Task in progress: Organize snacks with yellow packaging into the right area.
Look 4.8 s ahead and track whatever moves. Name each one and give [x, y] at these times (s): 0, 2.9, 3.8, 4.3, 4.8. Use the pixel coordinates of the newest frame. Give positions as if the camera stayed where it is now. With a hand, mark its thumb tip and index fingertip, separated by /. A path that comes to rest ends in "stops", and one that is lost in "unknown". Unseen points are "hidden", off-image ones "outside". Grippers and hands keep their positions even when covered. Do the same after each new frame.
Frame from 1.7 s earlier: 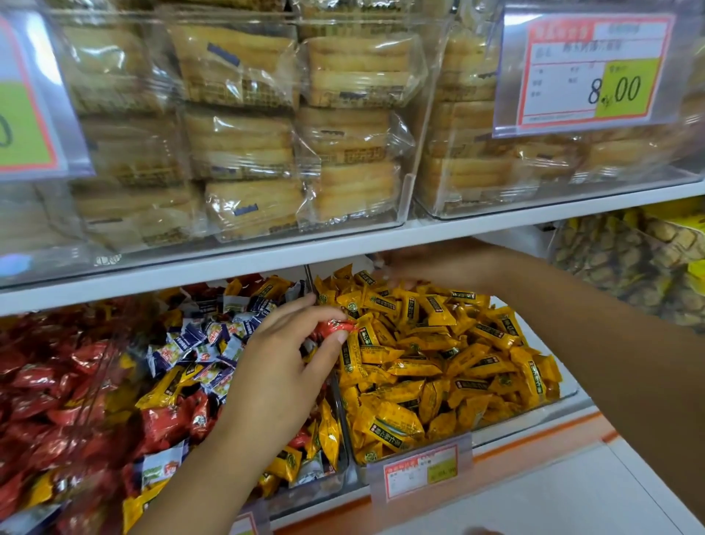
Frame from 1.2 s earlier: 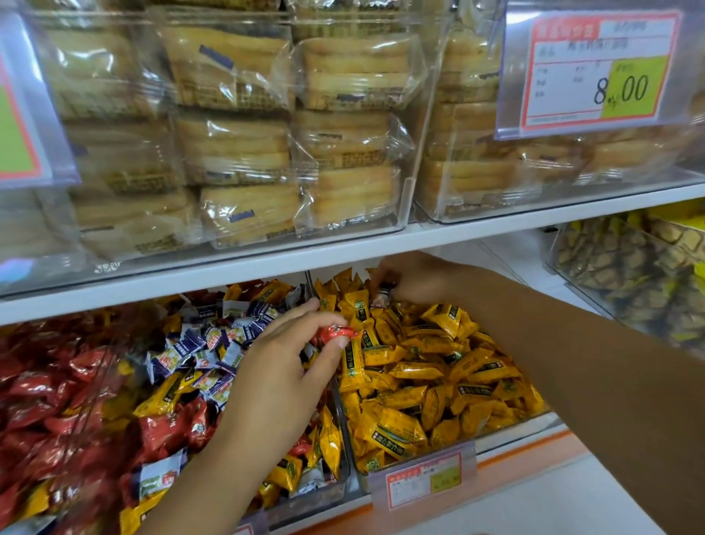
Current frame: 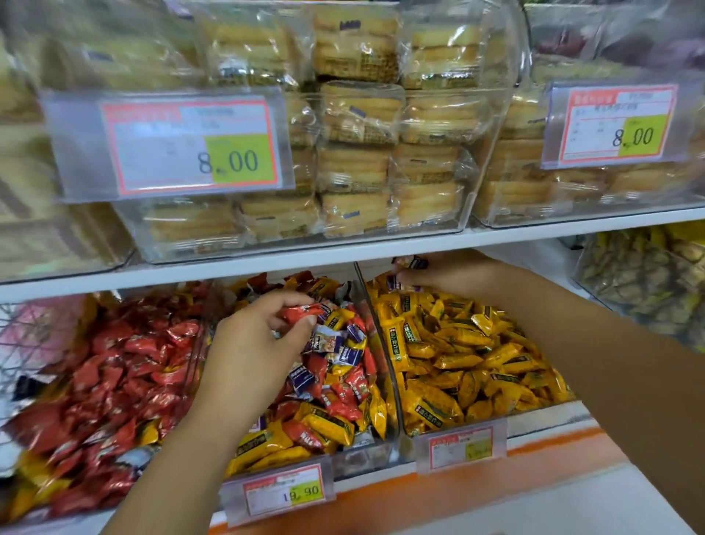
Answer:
red wrapped candy: [304, 313] [381, 322] [374, 328] stops
left hand: [313, 313]/[318, 298] [387, 323]/[395, 321] [380, 331]/[390, 333] [383, 328]/[393, 327] [388, 331]/[400, 331]
right hand: [394, 273]/[392, 273] [427, 371]/[395, 302] unknown

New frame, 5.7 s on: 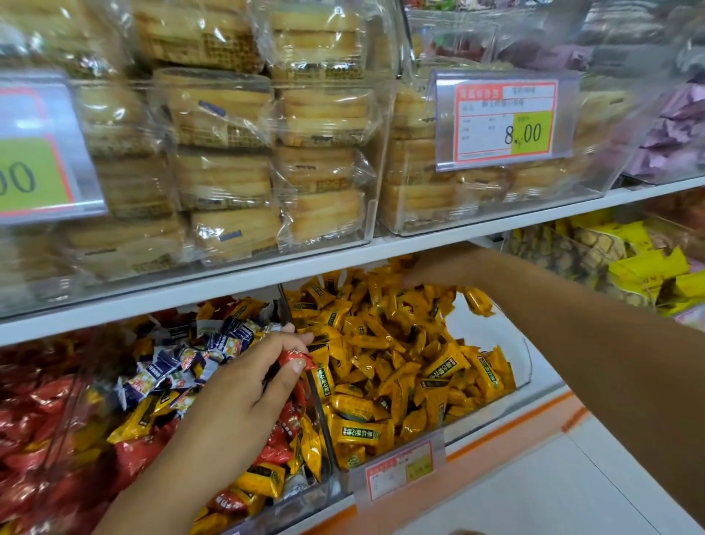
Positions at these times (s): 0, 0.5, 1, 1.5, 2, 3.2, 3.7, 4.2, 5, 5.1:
red wrapped candy: [295, 359] [297, 358] [294, 356] [319, 349] [331, 334] [294, 341] [295, 344] [292, 349] [50, 437] [1, 455]
blue and white candy: hidden hidden hidden [391, 300] [351, 329] [331, 331] [330, 334] [331, 339] hidden hidden
left hand: [305, 362]/[320, 357] [306, 363]/[319, 359] [306, 360]/[318, 359] [339, 355]/[340, 339] [350, 339]/[355, 315] [319, 337]/[317, 332] [316, 339]/[316, 338] [314, 345]/[316, 345] [69, 419]/[90, 376] [22, 443]/[41, 391]

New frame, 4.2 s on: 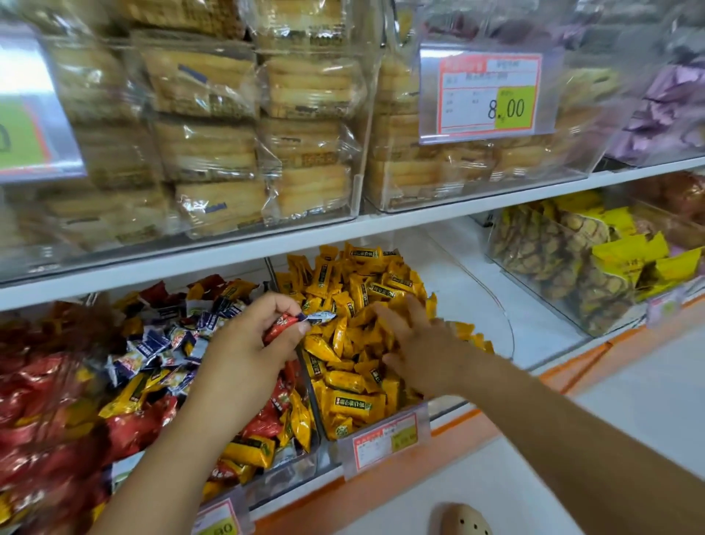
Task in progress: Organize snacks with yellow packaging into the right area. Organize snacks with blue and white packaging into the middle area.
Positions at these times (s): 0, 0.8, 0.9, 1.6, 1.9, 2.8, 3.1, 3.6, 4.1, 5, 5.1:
red wrapped candy: [281, 327] [40, 408] outside hidden hidden hidden hidden hidden hidden hidden hidden
yellow snack packet: [128, 505] [128, 505] [128, 505] [128, 505] [136, 500] [68, 413] [150, 362] hidden hidden hidden hidden
yellow snack packet: [250, 451] [250, 451] [250, 451] [220, 436] [204, 429] [232, 422] [302, 336] hidden hidden hidden hidden
yellow snack packet: hidden [179, 505] [179, 505] [179, 505] [179, 505] [181, 471] [251, 356] hidden hidden hidden hidden
yellow snack packet: hidden hidden hidden hidden hidden hidden hidden hidden hidden [152, 349] [154, 370]
left hand: [303, 323]/[305, 323] [59, 391]/[78, 349] [12, 414]/[30, 365] [156, 496]/[153, 450] [157, 532]/[144, 492] [97, 414]/[85, 402] [179, 361]/[160, 359] [292, 330]/[297, 304] [158, 445]/[167, 403] [141, 376]/[111, 369] [143, 388]/[109, 368]
right hand: [384, 352]/[373, 301] [227, 353]/[198, 327] [238, 350]/[201, 340] [219, 472]/[199, 426] [180, 464]/[156, 431] [193, 453]/[170, 436] [266, 347]/[250, 330] [385, 289]/[364, 273] [273, 388]/[232, 361] [146, 354]/[114, 334] [143, 382]/[126, 352]

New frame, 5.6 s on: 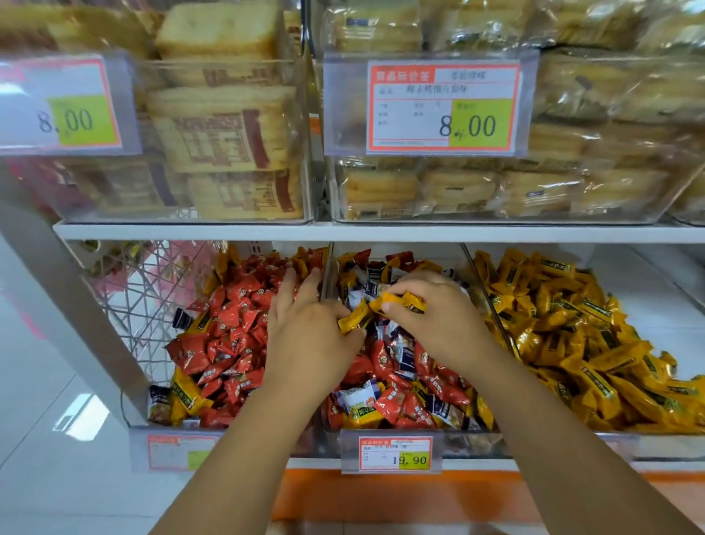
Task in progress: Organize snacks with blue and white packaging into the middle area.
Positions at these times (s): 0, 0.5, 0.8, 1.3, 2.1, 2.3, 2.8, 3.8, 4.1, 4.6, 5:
yellow snack packet: [401, 301] [570, 286] hidden hidden hidden hidden hidden hidden hidden hidden hidden
yellow snack packet: [355, 318] [500, 279] hidden hidden hidden hidden hidden hidden hidden hidden hidden
yellow snack packet: hidden hidden hidden [338, 336] hidden hidden hidden [335, 306] [311, 309] [268, 298] [268, 308]
yellow snack packet: hidden hidden hidden hidden hidden hidden hidden [435, 341] [381, 313] [291, 293] [289, 304]
left hand: [363, 325]/[356, 316] [502, 286]/[502, 262] [497, 283]/[494, 251] [332, 327]/[331, 290] [345, 331]/[344, 292] [349, 333]/[348, 291] [353, 328]/[351, 288] [348, 315]/[342, 290] [334, 318]/[344, 288] [306, 301]/[301, 279] [305, 314]/[302, 287]
right hand: [383, 300]/[382, 289] [551, 278]/[547, 267] [612, 283]/[587, 269] [414, 316]/[410, 279] [389, 332]/[381, 295] [391, 322]/[395, 290] [394, 302]/[408, 279] [432, 344]/[417, 322] [372, 307]/[379, 284] [340, 332]/[334, 318] [343, 336]/[343, 300]

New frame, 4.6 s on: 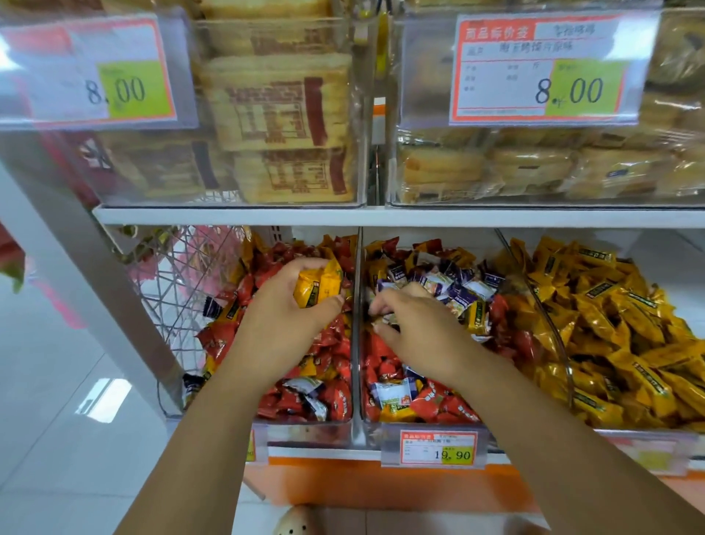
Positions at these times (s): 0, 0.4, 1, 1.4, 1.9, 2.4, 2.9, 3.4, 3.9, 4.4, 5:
yellow snack packet: [307, 287] [306, 298] [321, 293] [373, 296] [362, 285] [425, 277] hidden hidden hidden hidden hidden
yellow snack packet: [329, 281] [327, 293] [341, 292] [387, 303] [386, 281] [451, 276] hidden hidden hidden hidden hidden
yellow snack packet: hidden [377, 321] [388, 321] [428, 310] [444, 280] [515, 263] hidden hidden hidden hidden hidden
blue and white candy: hidden [394, 323] [418, 306] [466, 290] [481, 281] hidden hidden hidden hidden hidden hidden
left hand: [344, 290]/[340, 267] [343, 303]/[340, 276] [353, 303]/[352, 269] [417, 312]/[411, 281] [400, 288]/[398, 276] [467, 279]/[457, 268] [632, 315]/[621, 274] [612, 345]/[632, 286] [414, 358]/[412, 307] [390, 394]/[395, 373] [408, 392]/[395, 375]
right hand: [374, 322]/[367, 308] [376, 326]/[375, 290] [384, 307]/[389, 312] [424, 295]/[422, 297] [446, 286]/[440, 260] [511, 272]/[521, 269] [657, 315]/[635, 284] [640, 336]/[632, 304] [527, 354]/[494, 357] [459, 408]/[451, 371] [467, 349]/[454, 321]

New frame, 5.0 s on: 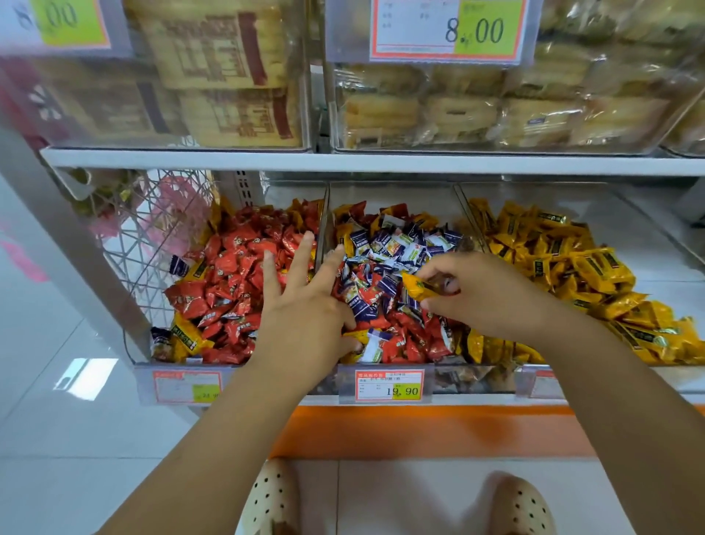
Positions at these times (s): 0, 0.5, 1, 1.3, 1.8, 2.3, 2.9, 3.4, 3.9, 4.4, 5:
yellow snack packet: [418, 288] [395, 299] [422, 292] [394, 313] [388, 336] [414, 265] [369, 250] [288, 261] [287, 255] [391, 268] hidden
yellow snack packet: [355, 342] [355, 332] [370, 319] [334, 250] [314, 261] [353, 264] [331, 251] [237, 235] [237, 229] [343, 231] hidden
yellow snack packet: hidden hidden hidden [364, 354] [363, 352] [376, 259] [347, 250] [263, 231] [263, 226] [376, 229] hidden
handful of yellow and red snacks: hidden hidden hidden hidden hidden hidden hidden hidden [345, 232] [439, 262] hidden
left hand: [366, 339]/[355, 325] [347, 363]/[348, 346] [369, 328]/[360, 322] [340, 263]/[333, 261] [330, 271]/[322, 275] [387, 265]/[375, 257] [380, 258]/[372, 244] [283, 231]/[279, 221] [283, 229]/[279, 216] [391, 240]/[387, 229] [603, 198]/[551, 201]
right hand: [418, 298]/[408, 274] [384, 316]/[385, 308] [403, 303]/[416, 297] [379, 323]/[361, 325] [365, 357]/[359, 331] [380, 276]/[384, 271] [357, 285]/[338, 243] [336, 249]/[344, 238] [347, 238]/[333, 225] [431, 232]/[433, 240] [619, 230]/[604, 208]

